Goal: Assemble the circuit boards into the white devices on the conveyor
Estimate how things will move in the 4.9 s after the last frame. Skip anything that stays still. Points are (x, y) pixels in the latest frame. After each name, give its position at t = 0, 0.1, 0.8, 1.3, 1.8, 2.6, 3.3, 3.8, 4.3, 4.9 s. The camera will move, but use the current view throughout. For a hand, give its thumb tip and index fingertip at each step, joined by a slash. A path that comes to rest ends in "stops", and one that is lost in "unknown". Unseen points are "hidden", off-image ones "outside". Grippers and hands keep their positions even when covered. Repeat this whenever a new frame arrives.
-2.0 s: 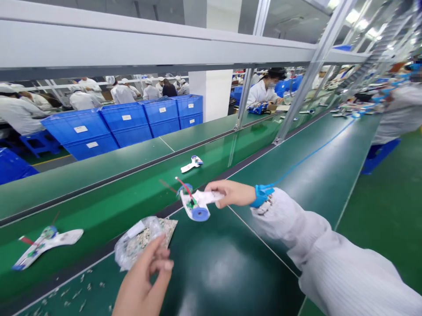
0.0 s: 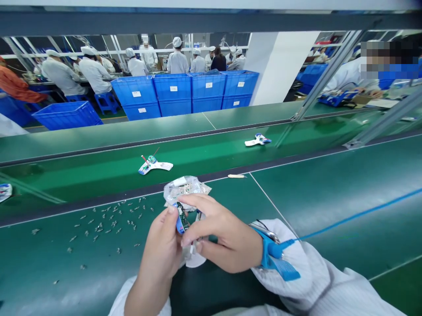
white device with blue cap and circuit board: (190, 237) (190, 238) (204, 246) (209, 252) (209, 255) (204, 243) (213, 235) (238, 140) (254, 140) (254, 140)
white device with blue cap and circuit board: (155, 165) (155, 165) (155, 165) (155, 165) (155, 165) (155, 165) (155, 165) (155, 165) (214, 147) (221, 270)
left hand: (184, 203)/(185, 217) (183, 202)/(186, 214) (184, 216)/(193, 210) (182, 225)/(197, 214) (193, 240)/(200, 214) (189, 234)/(187, 216) (197, 234)/(192, 211) (206, 247)/(206, 225) (200, 227)/(201, 220) (194, 238)/(199, 217)
right hand: (193, 244)/(182, 249) (192, 245)/(185, 252) (200, 221)/(207, 244) (208, 230)/(223, 251) (209, 235)/(235, 242) (203, 233)/(194, 244) (204, 233)/(197, 239) (237, 134)/(241, 132) (214, 161)/(215, 159) (231, 279)/(214, 250)

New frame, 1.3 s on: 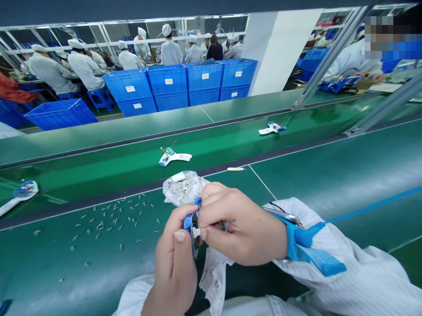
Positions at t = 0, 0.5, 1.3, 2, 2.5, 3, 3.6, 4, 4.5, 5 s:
white device with blue cap and circuit board: (206, 249) (207, 251) (201, 240) (210, 231) (236, 132) (252, 131) stops
white device with blue cap and circuit board: (174, 157) (174, 157) (174, 157) (174, 157) (174, 157) (210, 140) (220, 265) (207, 265) (193, 244) (185, 231)
left hand: (180, 221)/(195, 210) (192, 236)/(198, 210) (188, 230)/(185, 211) (197, 229)/(191, 206) (206, 240)/(206, 219) (200, 221)/(201, 215) (193, 233)/(197, 212) (183, 243)/(182, 220) (198, 237)/(186, 229) (171, 213)/(174, 218)
right hand: (207, 225)/(222, 246) (207, 230)/(233, 236) (202, 228)/(193, 240) (203, 228)/(196, 234) (235, 126)/(239, 124) (212, 155)/(213, 153) (231, 271)/(214, 243) (207, 216)/(198, 204) (183, 242)/(193, 244) (191, 221)/(183, 219)

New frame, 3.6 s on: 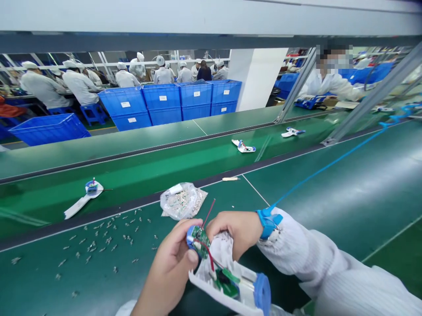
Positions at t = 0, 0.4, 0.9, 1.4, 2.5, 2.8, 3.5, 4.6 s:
white device with blue cap and circuit board: (224, 274) (209, 285) (195, 255) (185, 239) (195, 235) (201, 241) hidden (196, 249)
left hand: (195, 244)/(198, 223) (186, 255)/(183, 232) (200, 249)/(188, 241) (173, 225)/(175, 231) (183, 229)/(176, 218) (185, 238)/(180, 217) (187, 251)/(183, 219) (186, 252)/(178, 230)
right hand: (234, 282)/(216, 255) (207, 227)/(198, 215) (186, 254)/(196, 256) (192, 232)/(184, 231) (192, 217)/(193, 230) (192, 228)/(198, 244) (198, 239)/(217, 255) (200, 249)/(198, 273)

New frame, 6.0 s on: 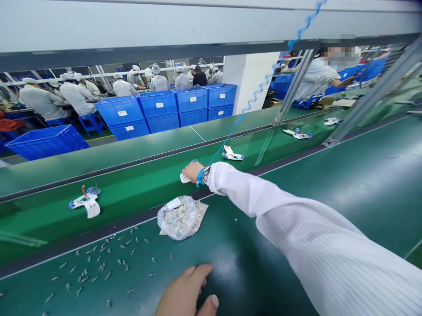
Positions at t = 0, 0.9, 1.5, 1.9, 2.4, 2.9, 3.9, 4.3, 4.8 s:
white device with blue cap and circuit board: (187, 174) (175, 221) (202, 271) (190, 276) (180, 269) (184, 259) hidden hidden hidden
left hand: (210, 302)/(215, 271) (209, 243)/(200, 241) (186, 259)/(170, 242) (187, 265)/(167, 249) (170, 251)/(159, 244) (180, 252)/(162, 237) (194, 291)/(186, 253) (195, 293)/(191, 256) (207, 304)/(181, 266)
right hand: (185, 179)/(184, 174) (169, 227)/(166, 192) (185, 230)/(185, 233) (174, 274)/(183, 266) (189, 251)/(179, 251) (200, 239)/(194, 247) (204, 274)/(220, 296) (209, 273)/(225, 295) (202, 296)/outside

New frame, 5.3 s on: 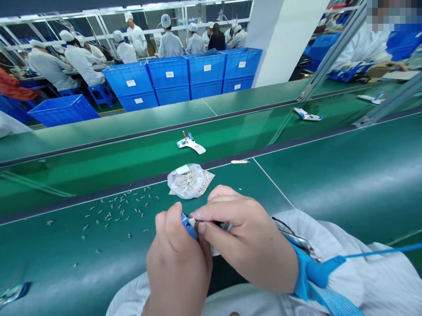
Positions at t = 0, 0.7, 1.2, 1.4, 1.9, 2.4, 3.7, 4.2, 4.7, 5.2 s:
white device with blue cap and circuit board: (201, 232) (220, 177) (319, 105) stops
white device with blue cap and circuit board: (191, 144) (191, 144) (191, 144) (208, 125) (201, 196) (204, 236) (172, 223) (171, 209) (186, 195) (207, 226)
left hand: (191, 222)/(179, 202) (203, 215)/(192, 191) (215, 234)/(219, 216) unknown
right hand: (202, 219)/(205, 244) (225, 159)/(220, 162) (212, 141)/(215, 138) (209, 143)/(212, 140) (233, 183)/(222, 183) (224, 217)/(204, 207) (186, 173)/(181, 173) (180, 200)/(177, 207) (205, 190)/(196, 196) (199, 210)/(214, 228)

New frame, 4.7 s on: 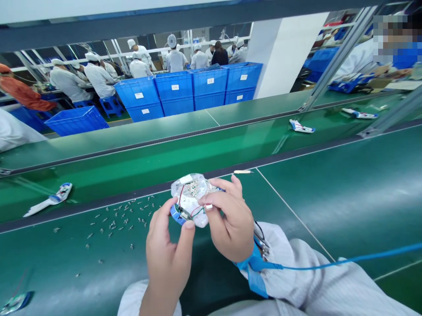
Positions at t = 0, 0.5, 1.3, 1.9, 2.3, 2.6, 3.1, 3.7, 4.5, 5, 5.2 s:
white device with blue cap and circuit board: (191, 209) (208, 240) (201, 248) (199, 241) (198, 237) (227, 162) (251, 132) stops
white device with blue cap and circuit board: (53, 199) (53, 199) (53, 199) (53, 199) (53, 199) (53, 199) (115, 183) (149, 172) (231, 228) (218, 226) (215, 245)
left hand: (187, 215)/(176, 198) (197, 235)/(190, 204) (207, 246)/(183, 211) (192, 240)/(183, 215) (195, 238)/(187, 213) (183, 223)/(174, 201) (118, 190)/(113, 186) (140, 184)/(140, 176) (204, 229)/(217, 224) (194, 229)/(189, 208) (194, 223)/(194, 209)
right hand: (208, 202)/(200, 208) (203, 222)/(217, 242) (209, 233)/(221, 259) (204, 234)/(197, 249) (207, 234)/(207, 255) (235, 146)/(232, 146) (255, 162)/(254, 167) (214, 186)/(213, 191) (254, 306)/(215, 230) (210, 196)/(203, 190) (208, 214)/(194, 208)

